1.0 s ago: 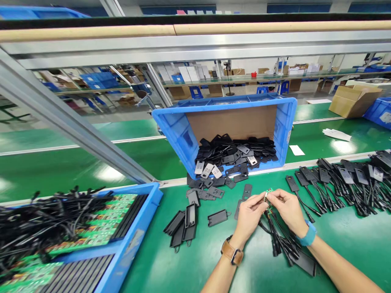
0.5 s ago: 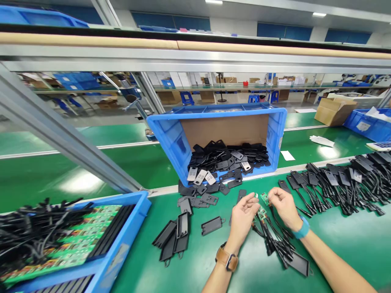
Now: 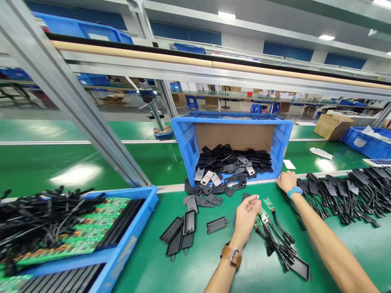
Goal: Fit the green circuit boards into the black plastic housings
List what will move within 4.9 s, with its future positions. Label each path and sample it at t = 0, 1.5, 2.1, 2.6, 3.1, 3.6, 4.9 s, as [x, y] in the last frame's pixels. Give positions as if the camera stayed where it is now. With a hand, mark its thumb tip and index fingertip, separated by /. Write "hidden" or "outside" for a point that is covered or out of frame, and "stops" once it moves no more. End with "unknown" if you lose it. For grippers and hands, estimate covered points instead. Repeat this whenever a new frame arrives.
green circuit board with black cables: [269, 204] [282, 184] [264, 205] [258, 213] [257, 209] [255, 206] [251, 208]
black plastic housing shell with loop: [299, 267] [310, 272] [255, 211] [256, 214] [257, 212] [253, 206] [249, 210]
left hand: [261, 202]/[258, 197] [323, 288]/[320, 267] [254, 200]/[261, 204] [257, 205]/[259, 202] [258, 207]/[258, 204] [261, 205]/[260, 200] [254, 202]/[251, 199]
right hand: [278, 178]/[279, 179] [284, 189]/[283, 189] [268, 213]/[266, 213] [264, 222]/[258, 217] [265, 224]/[257, 210] [261, 223]/[257, 216] [257, 221]/[262, 228]

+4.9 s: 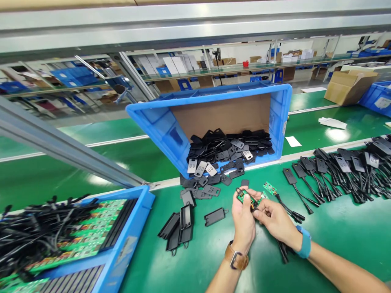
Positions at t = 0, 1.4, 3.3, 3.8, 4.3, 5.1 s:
black plastic housing shell with loop: [247, 199] [248, 198] hidden hidden hidden [257, 202]

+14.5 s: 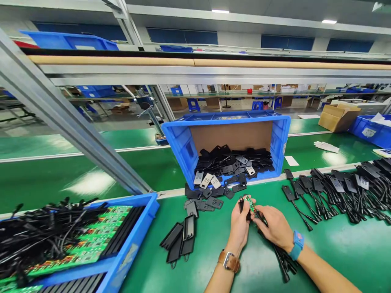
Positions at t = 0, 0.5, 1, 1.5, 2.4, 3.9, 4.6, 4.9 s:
green circuit board with black cables: [250, 206] [259, 210] [257, 211] [255, 215] [252, 208] [249, 211] [254, 208] [243, 207]
black plastic housing shell with loop: [243, 207] [249, 209] [252, 212] [254, 214] [252, 209] [248, 211] [253, 208] [243, 208]
left hand: [249, 201]/[250, 198] [259, 206]/[260, 210] [252, 202]/[258, 206] [254, 203]/[259, 202] [258, 206]/[256, 199] [253, 207]/[250, 203] [258, 206]/[257, 201] [247, 203]/[245, 199]
right hand: [255, 223]/[253, 212] [266, 219]/[264, 221] [264, 221]/[260, 222] [262, 223]/[256, 222] [261, 223]/[258, 226] [256, 222]/[262, 237] [259, 216]/[261, 222] [269, 203]/[269, 209]

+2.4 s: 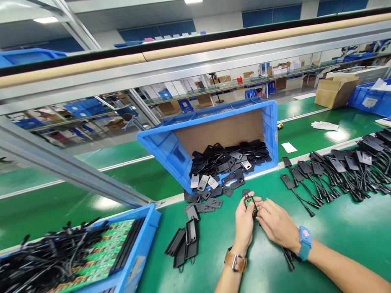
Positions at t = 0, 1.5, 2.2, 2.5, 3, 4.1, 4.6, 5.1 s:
green circuit board with black cables: [250, 203] [246, 208] [251, 203] [240, 204] [234, 200] hidden [247, 203] [250, 199]
black plastic housing shell with loop: [250, 204] [245, 208] [250, 203] [240, 205] [234, 201] [243, 200] [247, 204] [253, 205]
flat black housing cover: [246, 193] [246, 193] [246, 193] [246, 193] [246, 193] [253, 201] [258, 200] [256, 208]
left hand: [255, 201]/[253, 194] [248, 204]/[246, 199] [254, 202]/[253, 195] [243, 200]/[241, 195] [244, 197]/[238, 196] [247, 203]/[246, 192] [244, 196]/[252, 199] [249, 200]/[255, 196]
right hand: [260, 218]/[257, 220] [255, 217]/[263, 230] [256, 212]/[260, 216] [266, 196]/[267, 202] [267, 199]/[266, 200] [264, 204]/[260, 191] [266, 205]/[256, 197] [259, 217]/[251, 203]

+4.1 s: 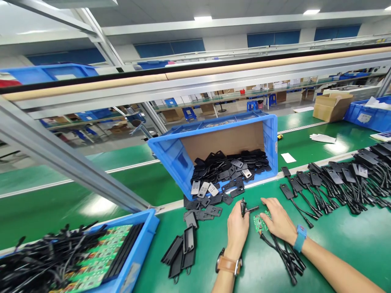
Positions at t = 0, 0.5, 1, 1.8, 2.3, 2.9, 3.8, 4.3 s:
black plastic housing shell with loop: [243, 208] [247, 212] [253, 214] [259, 216] [259, 216] [263, 215] [260, 210] [263, 215]
flat black housing cover: [253, 209] [258, 208] [255, 216] [259, 217] [259, 215] [263, 214] [260, 210] [263, 214]
left hand: [247, 212]/[246, 201] [244, 204]/[252, 207] [249, 208]/[255, 205] [251, 209]/[259, 209] [263, 213]/[264, 211] [269, 217]/[269, 206] [260, 210]/[267, 213] [270, 217]/[268, 213]
right hand: [263, 213]/[260, 200] [265, 214]/[256, 206] [259, 226]/[251, 211] [261, 230]/[255, 209] [263, 229]/[254, 209] [264, 208]/[259, 211] [270, 199]/[261, 203] [265, 208]/[261, 202]

